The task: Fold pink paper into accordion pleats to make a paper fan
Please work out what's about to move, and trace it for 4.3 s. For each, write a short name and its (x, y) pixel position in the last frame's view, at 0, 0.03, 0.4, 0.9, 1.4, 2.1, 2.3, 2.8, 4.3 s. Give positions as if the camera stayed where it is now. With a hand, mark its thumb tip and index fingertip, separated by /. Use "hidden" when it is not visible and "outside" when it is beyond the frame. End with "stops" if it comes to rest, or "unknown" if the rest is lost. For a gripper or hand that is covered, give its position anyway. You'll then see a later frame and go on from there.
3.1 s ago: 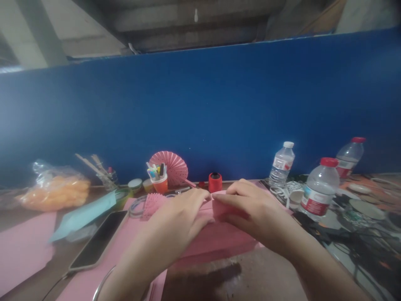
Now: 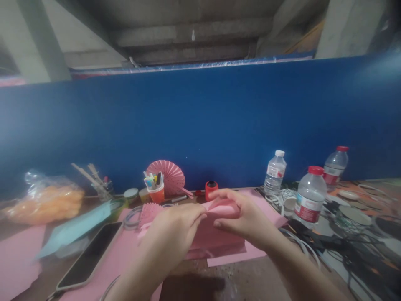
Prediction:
creased pink paper sheet: (212, 232) (212, 233) (212, 248) (213, 242) (212, 247) (214, 234) (207, 234) (216, 228) (208, 229)
left hand: (203, 215)/(206, 222) (205, 216)/(208, 222) (200, 213)/(205, 224) (208, 211)/(213, 218) (209, 212)/(214, 219) (197, 208)/(203, 212) (204, 212)/(209, 218) (191, 207)/(196, 213) (178, 197)/(180, 200)
right hand: (215, 221)/(213, 197) (214, 222)/(211, 204) (219, 208)/(218, 208) (217, 207)/(213, 206) (220, 202)/(214, 205) (233, 193)/(230, 192) (220, 207)/(217, 209) (233, 201)/(233, 210) (247, 191)/(244, 196)

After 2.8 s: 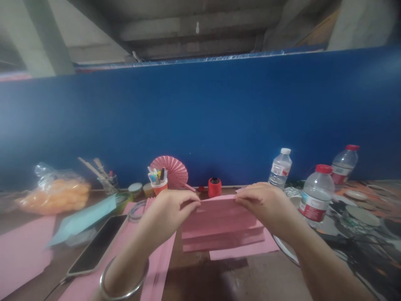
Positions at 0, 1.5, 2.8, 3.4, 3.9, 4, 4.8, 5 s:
creased pink paper sheet: (221, 223) (213, 223) (222, 245) (231, 254) (217, 267) (218, 266) stops
left hand: (196, 202)/(201, 208) (183, 192)/(185, 195) (202, 204)/(210, 190) (199, 222)/(200, 222) (198, 230)/(198, 232) (199, 231)/(200, 233) (201, 238)/(207, 237) (202, 239)/(209, 239)
right hand: (238, 197)/(237, 206) (252, 187)/(249, 193) (228, 209)/(215, 201) (226, 220)/(219, 221) (225, 230)/(221, 233) (223, 230)/(221, 233) (223, 235)/(221, 237) (224, 234)/(221, 237)

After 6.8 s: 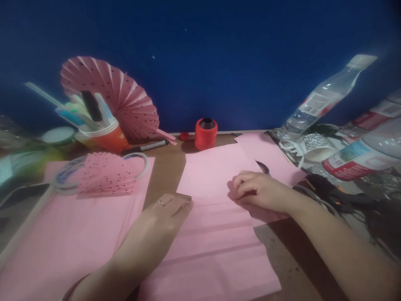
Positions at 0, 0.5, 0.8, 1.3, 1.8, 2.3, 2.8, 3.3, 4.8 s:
creased pink paper sheet: (212, 249) (210, 253) (206, 257) (206, 258) (210, 257) (208, 259) (209, 259) (209, 269) (202, 254)
left hand: (181, 215)/(194, 204) (181, 216)/(194, 208) (176, 218)/(187, 213) (149, 235)/(156, 210) (193, 238)/(194, 207) (186, 238)/(177, 203) (187, 229)/(192, 206) (182, 224)/(187, 224) (172, 205)/(176, 208)
right hand: (237, 201)/(234, 203) (225, 207)/(212, 210) (209, 201)/(212, 213) (210, 202)/(211, 214) (218, 208)/(214, 211) (248, 213)/(243, 220) (224, 214)/(211, 203) (208, 218)/(204, 218) (222, 196)/(218, 190)

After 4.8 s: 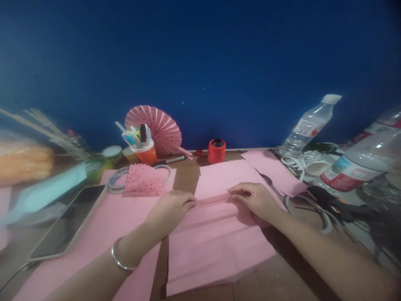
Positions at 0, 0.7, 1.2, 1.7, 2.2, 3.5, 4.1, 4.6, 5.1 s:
creased pink paper sheet: (217, 241) (211, 239) (215, 253) (214, 258) (214, 260) (232, 245) (227, 249) (220, 234) (220, 249)
left hand: (193, 201)/(196, 205) (198, 207)/(199, 199) (204, 213)/(209, 209) (205, 215)/(204, 218) (204, 216)/(203, 225) (193, 207)/(191, 215) (204, 214)/(207, 208) (193, 205)/(199, 205) (197, 213)/(210, 209)
right hand: (232, 196)/(229, 193) (230, 196)/(224, 193) (219, 211)/(215, 210) (219, 214)/(220, 216) (223, 215)/(225, 220) (236, 204)/(233, 211) (232, 208)/(229, 212) (242, 185)/(237, 185) (224, 211)/(219, 211)

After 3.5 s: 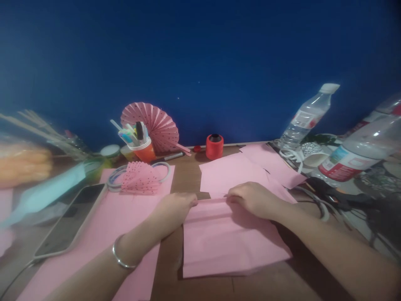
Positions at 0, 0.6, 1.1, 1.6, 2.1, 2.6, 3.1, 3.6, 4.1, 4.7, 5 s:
creased pink paper sheet: (231, 237) (226, 241) (218, 227) (219, 241) (219, 242) (220, 240) (218, 234) (218, 236) (223, 239) (220, 244) (220, 246)
left hand: (192, 202)/(190, 210) (203, 209)/(205, 203) (191, 201)/(198, 200) (196, 208)/(208, 203) (196, 214)/(201, 218) (178, 227)/(186, 226) (184, 208)/(192, 211) (177, 222)/(180, 224) (200, 231)/(207, 210) (204, 220)/(205, 208) (207, 216)/(212, 215)
right hand: (234, 198)/(231, 205) (230, 201)/(228, 206) (239, 179)/(235, 179) (222, 205)/(217, 205) (223, 207)/(220, 209) (238, 202)/(238, 208) (228, 200)/(225, 203) (243, 196)/(243, 203) (245, 195)/(245, 204) (222, 211)/(217, 209) (221, 213)/(222, 216)

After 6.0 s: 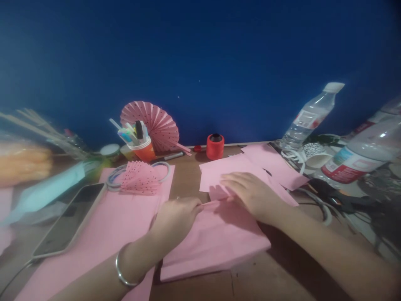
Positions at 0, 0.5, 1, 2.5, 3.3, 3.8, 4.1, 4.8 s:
creased pink paper sheet: (214, 236) (229, 220) (224, 231) (221, 230) (219, 234) (221, 240) (218, 231) (219, 231)
left hand: (198, 206)/(197, 213) (186, 194)/(188, 200) (199, 204)/(205, 206) (194, 211)/(207, 210) (203, 209)/(205, 212) (204, 210)/(207, 215) (201, 209)/(210, 206) (201, 211)/(211, 208)
right hand: (231, 195)/(222, 186) (242, 193)/(235, 196) (226, 201)/(223, 202) (231, 202)/(228, 207) (232, 201)/(230, 207) (224, 207)/(219, 208) (223, 204)/(218, 204) (222, 208)/(215, 206)

